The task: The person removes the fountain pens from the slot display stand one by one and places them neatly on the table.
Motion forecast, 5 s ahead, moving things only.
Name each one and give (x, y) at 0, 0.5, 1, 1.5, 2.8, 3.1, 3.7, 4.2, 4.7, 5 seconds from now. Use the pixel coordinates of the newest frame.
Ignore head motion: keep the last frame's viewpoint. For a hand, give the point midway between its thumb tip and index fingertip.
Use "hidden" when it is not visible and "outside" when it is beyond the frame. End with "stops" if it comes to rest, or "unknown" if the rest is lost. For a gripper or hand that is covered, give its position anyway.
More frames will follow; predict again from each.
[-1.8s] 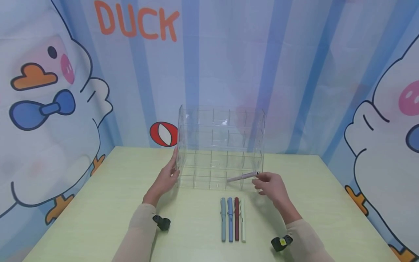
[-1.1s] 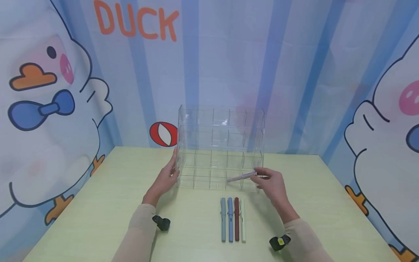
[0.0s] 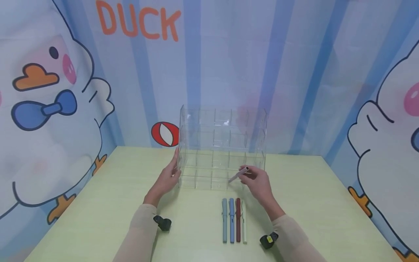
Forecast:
pale lilac fountain pen: (239, 174) (240, 171) (251, 162) (256, 161) (264, 164) (265, 165) (267, 169) (266, 176) (264, 187) (263, 190)
right hand: (237, 168) (237, 165) (248, 157) (254, 156) (267, 149) (267, 149) (269, 151) (266, 157) (261, 165) (259, 168)

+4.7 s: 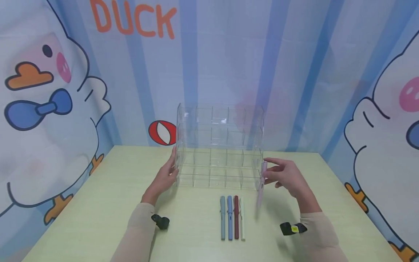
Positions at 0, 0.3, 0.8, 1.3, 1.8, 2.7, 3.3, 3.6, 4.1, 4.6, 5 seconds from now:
pale lilac fountain pen: (262, 184) (260, 187) (259, 194) (258, 197) (257, 202) (255, 206) (253, 209) (253, 210) (252, 211) stops
right hand: (259, 162) (257, 166) (254, 171) (253, 175) (251, 179) (248, 184) (247, 187) (246, 188) (246, 188) (245, 191) (245, 192)

